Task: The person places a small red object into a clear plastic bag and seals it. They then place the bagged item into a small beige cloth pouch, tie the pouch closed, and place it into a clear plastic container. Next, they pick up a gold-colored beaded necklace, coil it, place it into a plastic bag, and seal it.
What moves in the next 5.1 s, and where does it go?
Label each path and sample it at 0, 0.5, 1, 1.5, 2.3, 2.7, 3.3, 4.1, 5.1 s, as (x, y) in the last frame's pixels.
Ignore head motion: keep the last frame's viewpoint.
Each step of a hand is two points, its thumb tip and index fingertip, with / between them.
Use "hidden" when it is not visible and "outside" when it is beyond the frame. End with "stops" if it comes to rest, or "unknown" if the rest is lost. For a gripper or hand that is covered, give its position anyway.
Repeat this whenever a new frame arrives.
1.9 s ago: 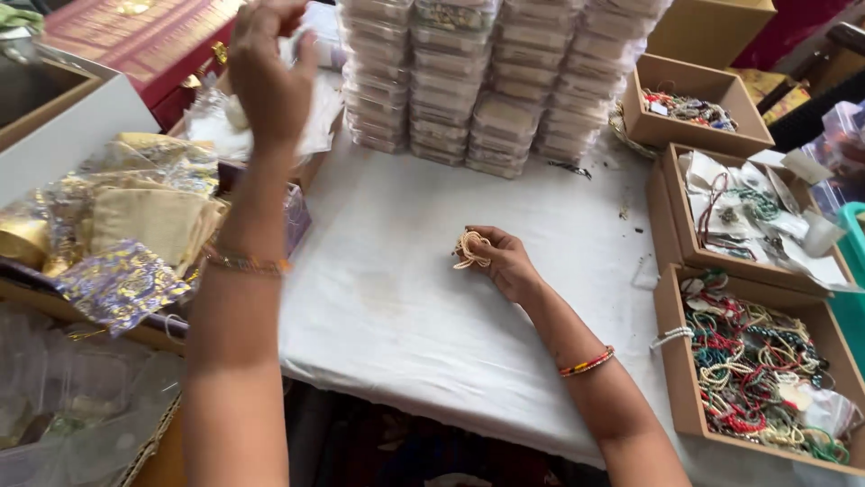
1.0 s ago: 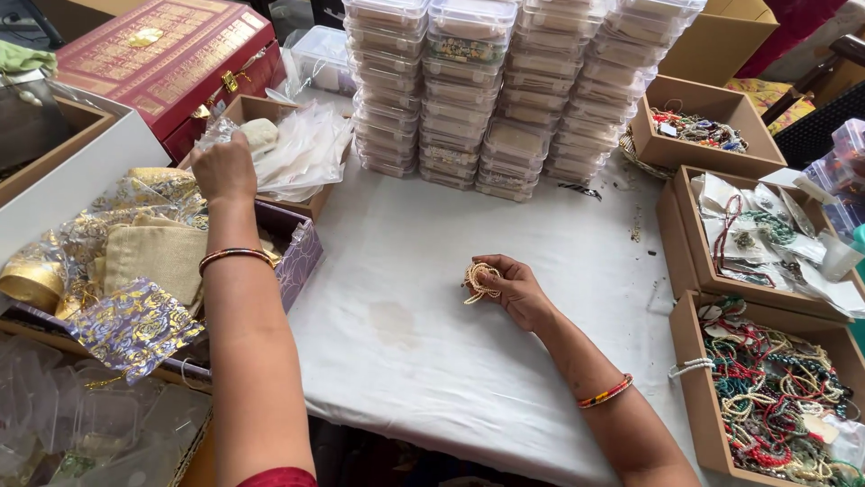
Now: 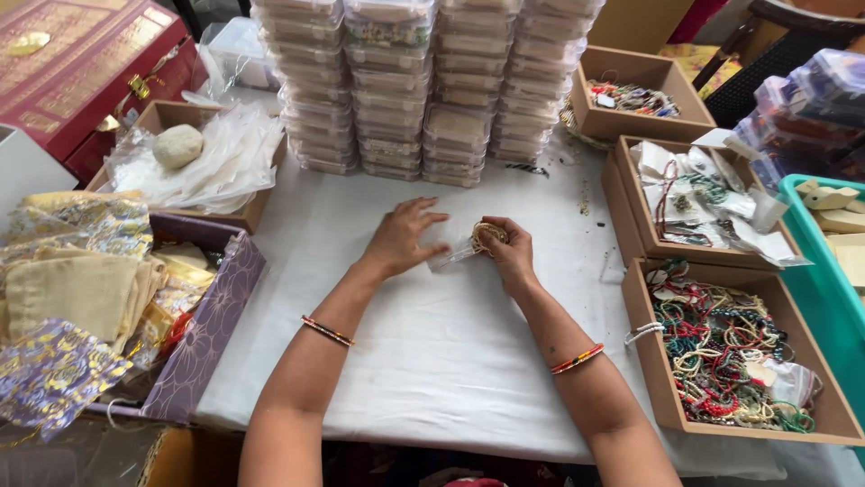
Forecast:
gold beaded necklace: (487, 238) (481, 239) (482, 239) (484, 238) (485, 237) (485, 238) (481, 239) (474, 250) (474, 225)
small clear plastic bag: (453, 246) (166, 104) (145, 154) stops
clear plastic zip bag: hidden hidden (242, 130) (412, 165) (429, 217) (433, 213) (434, 213) (439, 201) (452, 236)
left hand: (444, 249)/(440, 218) (231, 137)/(206, 114) (249, 147)/(237, 142) (389, 161)/(384, 148) (439, 246)/(432, 242) (433, 246)/(444, 239) (451, 225)/(453, 222) (451, 220)/(454, 220) (469, 253)/(466, 231)

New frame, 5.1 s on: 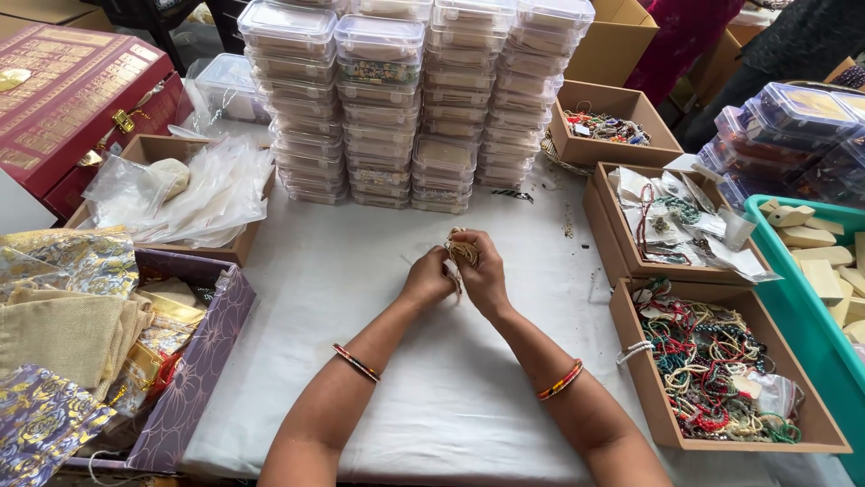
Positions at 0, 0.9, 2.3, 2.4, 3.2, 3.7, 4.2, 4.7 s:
gold beaded necklace: (461, 252) (459, 275) (450, 269) (446, 274) (443, 264) (443, 261) stops
clear plastic zip bag: (439, 262) (453, 288) (441, 260) (439, 258) (440, 244) (449, 251) (437, 247) (445, 252)
left hand: (456, 279)/(453, 257) (454, 274)/(460, 258) (442, 259)/(456, 250) (439, 257)/(454, 246) (444, 263)/(454, 249) (437, 259)/(458, 246) (442, 260)/(455, 242) (430, 246)/(441, 231)
right hand: (457, 253)/(456, 236) (461, 277)/(464, 253) (450, 260)/(454, 255) (448, 266)/(448, 262) (447, 274)/(447, 269) (443, 284)/(446, 260) (454, 270)/(453, 262) (455, 265)/(458, 260)

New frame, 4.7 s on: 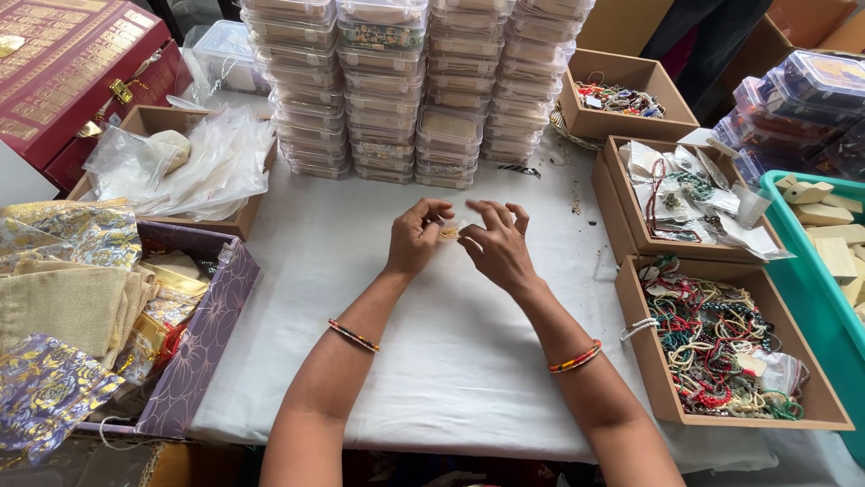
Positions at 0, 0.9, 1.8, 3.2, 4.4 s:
gold beaded necklace: (447, 233) (452, 255) (458, 246) (460, 233) (453, 248)
clear plastic zip bag: (450, 229) (446, 272) (455, 269) (460, 257) (461, 231)
left hand: (435, 223)/(447, 207) (431, 270)/(448, 251) (462, 263)/(458, 218) (454, 308)/(458, 224) (445, 216)/(450, 224)
right hand: (460, 242)/(463, 236) (493, 206)/(488, 212) (482, 226)/(479, 223) (457, 284)/(457, 223) (483, 231)/(483, 222)

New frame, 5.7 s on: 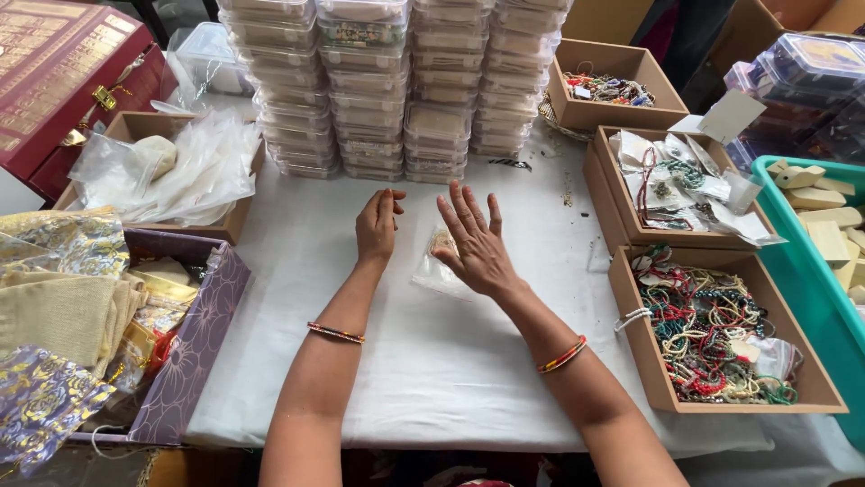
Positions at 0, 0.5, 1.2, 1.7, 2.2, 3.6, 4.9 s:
gold beaded necklace: (443, 243) (437, 245) (439, 238) (441, 233) (450, 218) (426, 244) (448, 235)
clear plastic zip bag: (441, 262) (440, 265) (418, 259) (420, 242) (436, 223) (422, 251) (465, 238)
left hand: (387, 191)/(404, 198) (385, 187)/(402, 201) (391, 189)/(405, 202) (395, 191)/(406, 203) (407, 197)/(409, 209) (415, 218)/(413, 204) (423, 227)/(416, 226)
right hand: (429, 257)/(437, 204) (441, 247)/(440, 223) (430, 260)/(428, 229) (442, 243)/(437, 227) (440, 255)/(438, 242) (425, 265)/(436, 218) (426, 268)/(441, 227)

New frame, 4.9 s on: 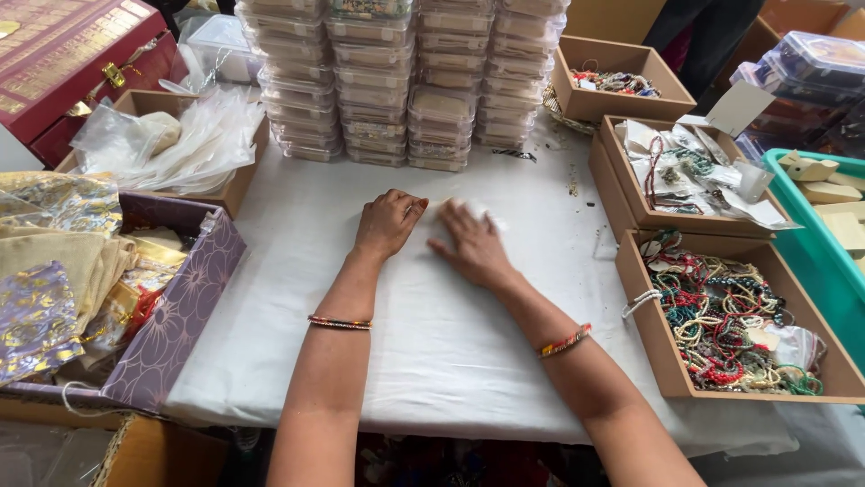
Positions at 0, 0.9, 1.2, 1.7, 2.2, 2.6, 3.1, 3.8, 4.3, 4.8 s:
gold beaded necklace: (453, 211) (445, 219) (432, 225) (442, 216) (440, 231) (440, 238) (439, 240) (440, 224) stops
clear plastic zip bag: (470, 215) (456, 216) (436, 225) (451, 204) (443, 220) (442, 227) (440, 236) (441, 229) stops
left hand: (427, 202)/(420, 203) (443, 215)/(437, 200) (430, 201)/(436, 196) (434, 194)/(434, 194) (433, 205)/(431, 200) (426, 212)/(427, 210) (440, 229)/(429, 215) (402, 212)/(413, 210) (392, 213)/(394, 208) (274, 198)/(259, 188)
right hand: (429, 244)/(446, 205) (429, 237)/(444, 198) (435, 264)/(428, 227) (464, 214)/(465, 186) (467, 207)/(470, 204) (454, 225)/(458, 221) (463, 240)/(466, 225) (437, 248)/(451, 220) (430, 247)/(435, 206) (437, 250)/(438, 221)

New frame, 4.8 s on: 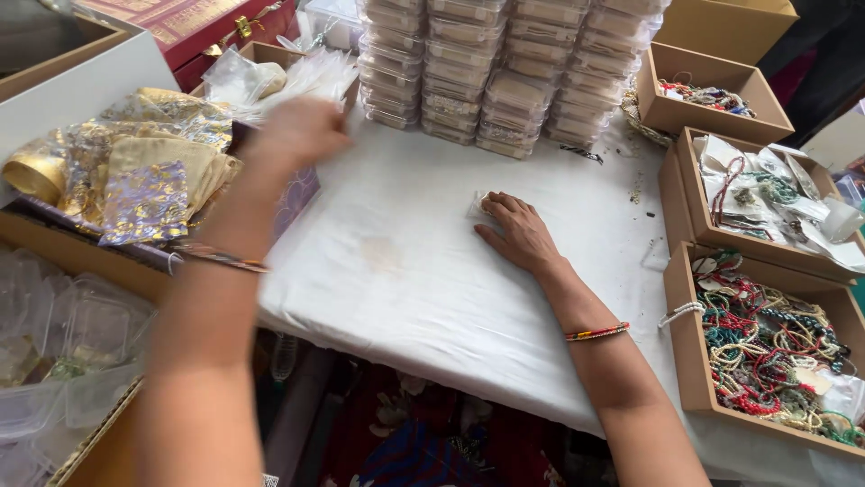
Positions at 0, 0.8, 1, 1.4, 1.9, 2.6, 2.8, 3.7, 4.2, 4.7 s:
gold beaded necklace: (484, 206) hidden hidden hidden hidden (508, 202) (513, 195) (524, 197) (530, 189) hidden
clear plastic zip bag: (481, 206) (481, 206) (481, 206) (481, 206) (481, 206) (507, 200) (511, 195) (521, 199) (527, 190) (485, 199)
purple and gold patterned pouch: (143, 202) (171, 163) (239, 82) (258, 145) stops
beige cloth drawstring pouch: (160, 157) (160, 157) (160, 157) (160, 157) (169, 177) (460, 195) (447, 208) (442, 180) (444, 179) (441, 173)
left hand: (344, 147)/(333, 136) (168, 179)/(182, 138) (230, 119)/(235, 106) (220, 138)/(198, 123) (194, 177)/(169, 164) (437, 142)/(444, 131) (479, 228)/(466, 208) (468, 189)/(467, 184) (466, 203)/(473, 196) (459, 201)/(473, 178)
right hand: (477, 228)/(485, 202) (480, 228)/(487, 205) (481, 228)/(488, 205) (482, 228)/(490, 204) (481, 228)/(489, 205) (509, 212)/(515, 203) (512, 211)/(520, 200) (533, 201)/(536, 198) (531, 201)/(534, 200) (489, 210)/(487, 196)

